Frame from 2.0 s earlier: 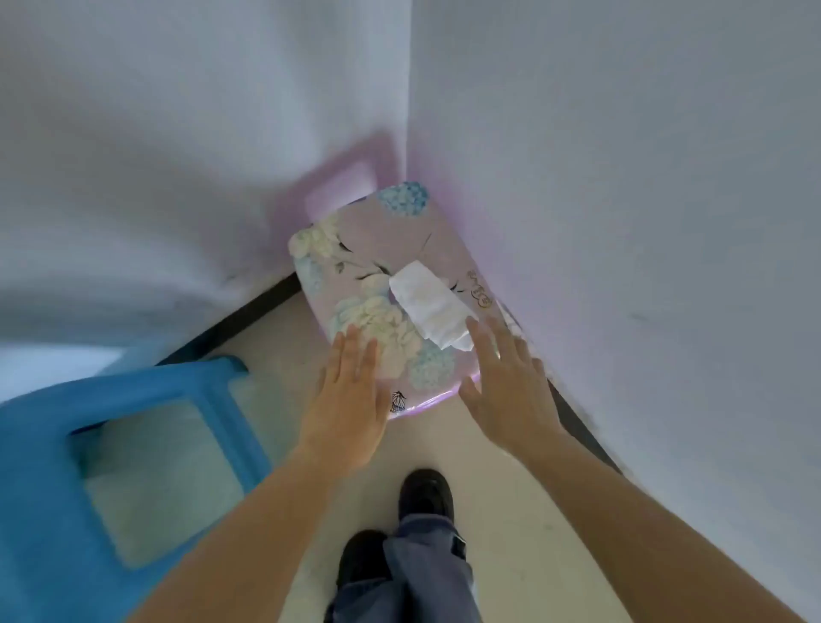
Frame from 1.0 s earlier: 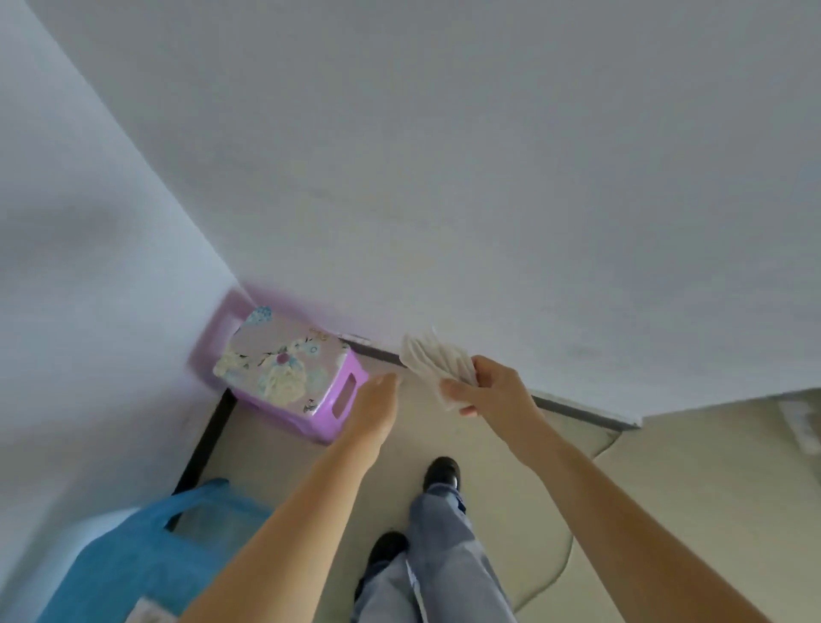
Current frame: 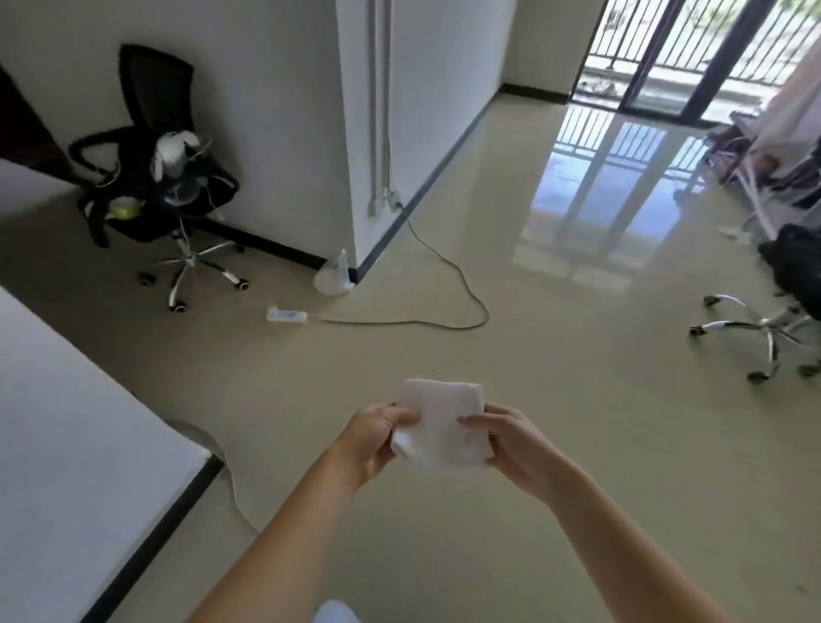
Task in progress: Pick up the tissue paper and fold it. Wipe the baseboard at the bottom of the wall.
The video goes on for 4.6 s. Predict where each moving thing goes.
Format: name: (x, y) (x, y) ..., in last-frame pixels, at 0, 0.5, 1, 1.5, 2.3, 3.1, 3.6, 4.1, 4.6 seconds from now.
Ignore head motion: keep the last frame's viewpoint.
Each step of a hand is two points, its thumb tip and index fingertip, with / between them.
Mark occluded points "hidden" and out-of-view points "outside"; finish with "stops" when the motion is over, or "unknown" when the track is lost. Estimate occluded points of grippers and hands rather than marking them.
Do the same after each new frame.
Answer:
white tissue paper: (441, 421) (505, 258) (519, 177) (490, 137) (417, 174) (378, 266) (360, 281) (368, 274) (373, 265)
left hand: (415, 423)/(427, 418) (494, 263)/(496, 260) (505, 173)/(516, 177) (484, 138)/(486, 135) (416, 174)/(412, 172) (376, 268)/(377, 268) (355, 266)/(359, 263) stops
right hand: (459, 428)/(445, 423) (515, 256)/(514, 253) (525, 177)/(520, 184) (492, 137)/(487, 141) (423, 174)/(419, 177) (382, 266)/(382, 267) (361, 280)/(356, 283) (369, 276)/(367, 273) (376, 268)/(376, 265)

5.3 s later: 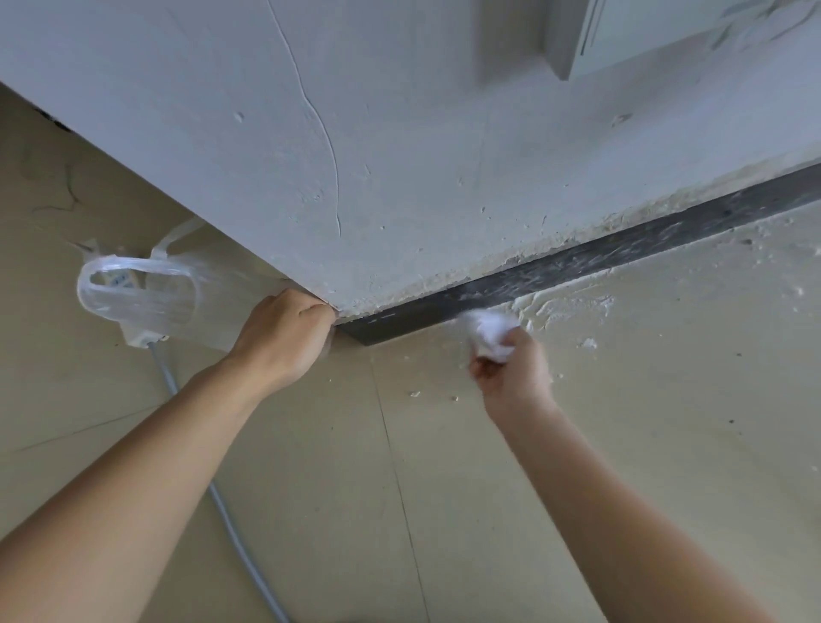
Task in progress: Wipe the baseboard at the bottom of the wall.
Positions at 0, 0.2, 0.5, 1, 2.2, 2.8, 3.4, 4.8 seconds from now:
white tissue paper: (490, 333) (352, 371) (373, 325) (361, 350) (417, 320) (407, 342) (666, 268) (511, 302)
left hand: (315, 313)/(302, 322) (317, 315)/(304, 329) (322, 310)/(313, 339) (331, 310)/(311, 332) (369, 296)/(340, 336) (367, 300)/(328, 343) (366, 298)/(334, 341) (366, 300)/(326, 314)
right hand: (489, 343)/(479, 329) (365, 375)/(351, 373) (388, 334)/(377, 323) (360, 356)/(347, 348) (433, 323)/(416, 319) (419, 342)/(405, 340) (663, 285)/(641, 271) (536, 302)/(528, 296)

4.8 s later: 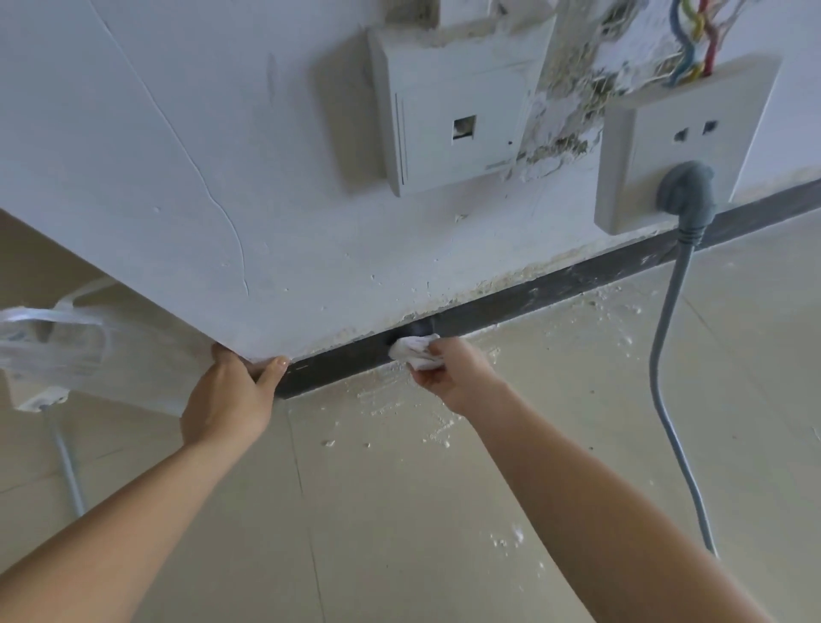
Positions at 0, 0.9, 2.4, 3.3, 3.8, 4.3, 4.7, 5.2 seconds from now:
white tissue paper: (414, 352) (735, 370) (534, 306) (639, 265) (483, 330) (606, 300) (615, 278) (571, 312)
left hand: (281, 352)/(242, 366) (443, 352)/(467, 315) (493, 372)/(490, 320) (469, 360)/(488, 298) (478, 328)/(498, 272) (492, 346)/(490, 309) (503, 347)/(494, 309) (510, 353)/(494, 302)
right hand: (435, 352)/(428, 347) (741, 335)/(748, 346) (539, 311)/(524, 302) (636, 277)/(622, 264) (486, 328)/(473, 322) (618, 302)/(603, 301) (630, 279)/(616, 271) (578, 308)/(567, 309)

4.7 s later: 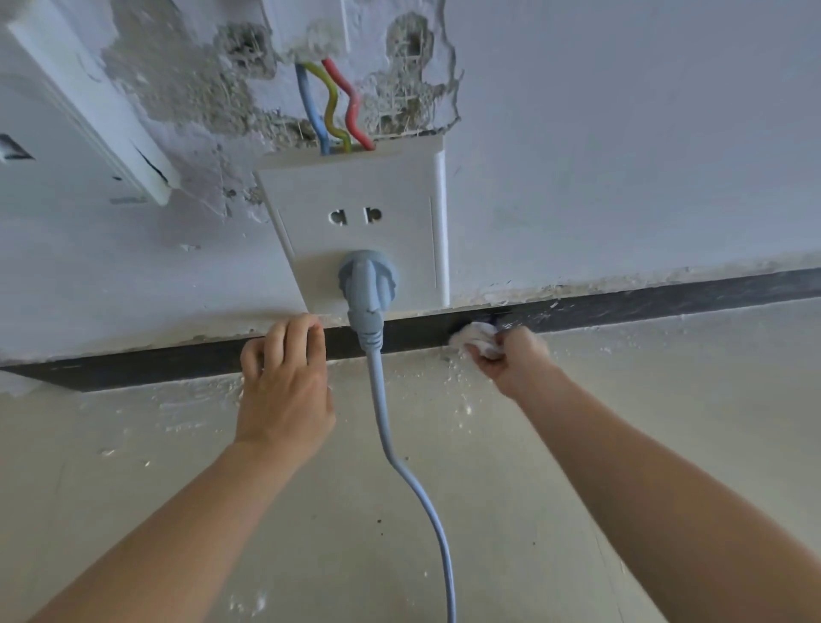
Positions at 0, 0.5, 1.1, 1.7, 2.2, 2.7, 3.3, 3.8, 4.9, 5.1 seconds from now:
white tissue paper: (477, 339) (408, 368) (405, 360) (520, 332) (557, 317) (565, 385) (632, 365) (624, 373) (630, 323) (503, 346)
left hand: (306, 393)/(304, 349) (313, 400)/(305, 341) (305, 393)/(303, 340) (319, 402)/(312, 367) (308, 433)/(303, 378) (338, 390)/(322, 316) (462, 570)/(459, 582) (551, 332)/(576, 292) (581, 250)/(661, 185) (572, 255)/(652, 193)
right hand: (490, 345)/(481, 332) (416, 365)/(404, 363) (419, 362)/(405, 356) (529, 346)/(510, 333) (569, 323)/(558, 313) (578, 377)/(563, 376) (637, 355)/(643, 365) (626, 364)/(632, 362) (633, 331)/(623, 318) (519, 343)/(501, 341)

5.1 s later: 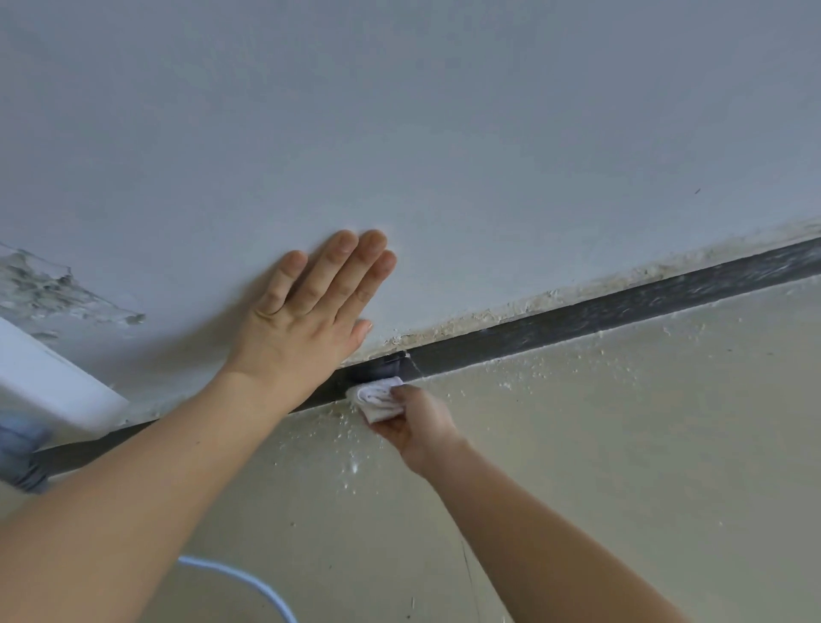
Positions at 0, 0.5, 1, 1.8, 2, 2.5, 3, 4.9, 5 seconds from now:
white tissue paper: (376, 399) (489, 361) (479, 384) (437, 383) (536, 338) (459, 351) (629, 355) (689, 307) (672, 310)
left hand: (374, 314)/(385, 255) (374, 307)/(380, 245) (373, 307)/(382, 245) (363, 310)/(380, 243) (362, 310)/(382, 242) (422, 277)/(460, 215) (621, 203)/(721, 120) (600, 214)/(693, 131) (607, 214)/(694, 124)
right hand: (392, 395)/(377, 394) (502, 370)/(486, 359) (491, 379)/(484, 381) (450, 379)/(439, 375) (547, 339)/(537, 332) (485, 351)/(466, 349) (642, 348)/(637, 343) (723, 298)/(708, 294) unknown

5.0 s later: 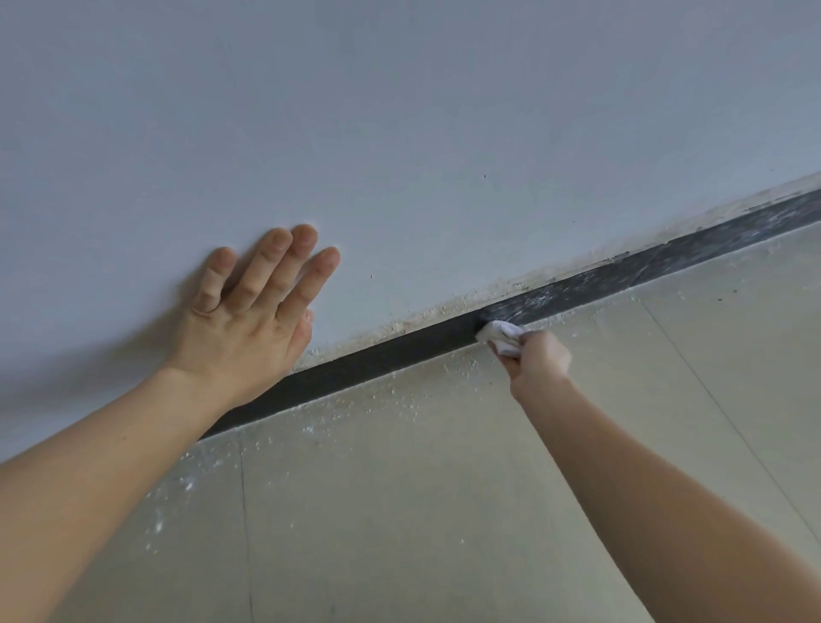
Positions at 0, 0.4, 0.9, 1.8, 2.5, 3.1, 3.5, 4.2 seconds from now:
white tissue paper: (450, 349) (384, 366) (503, 341) (466, 355) (465, 327) (489, 338) (607, 312) (608, 313)
left hand: (304, 297)/(325, 235) (411, 275)/(466, 213) (405, 252)/(466, 192) (406, 253)/(463, 194) (407, 255)/(465, 195) (406, 254)/(464, 191) (414, 260)/(467, 190) (601, 213)/(675, 143)

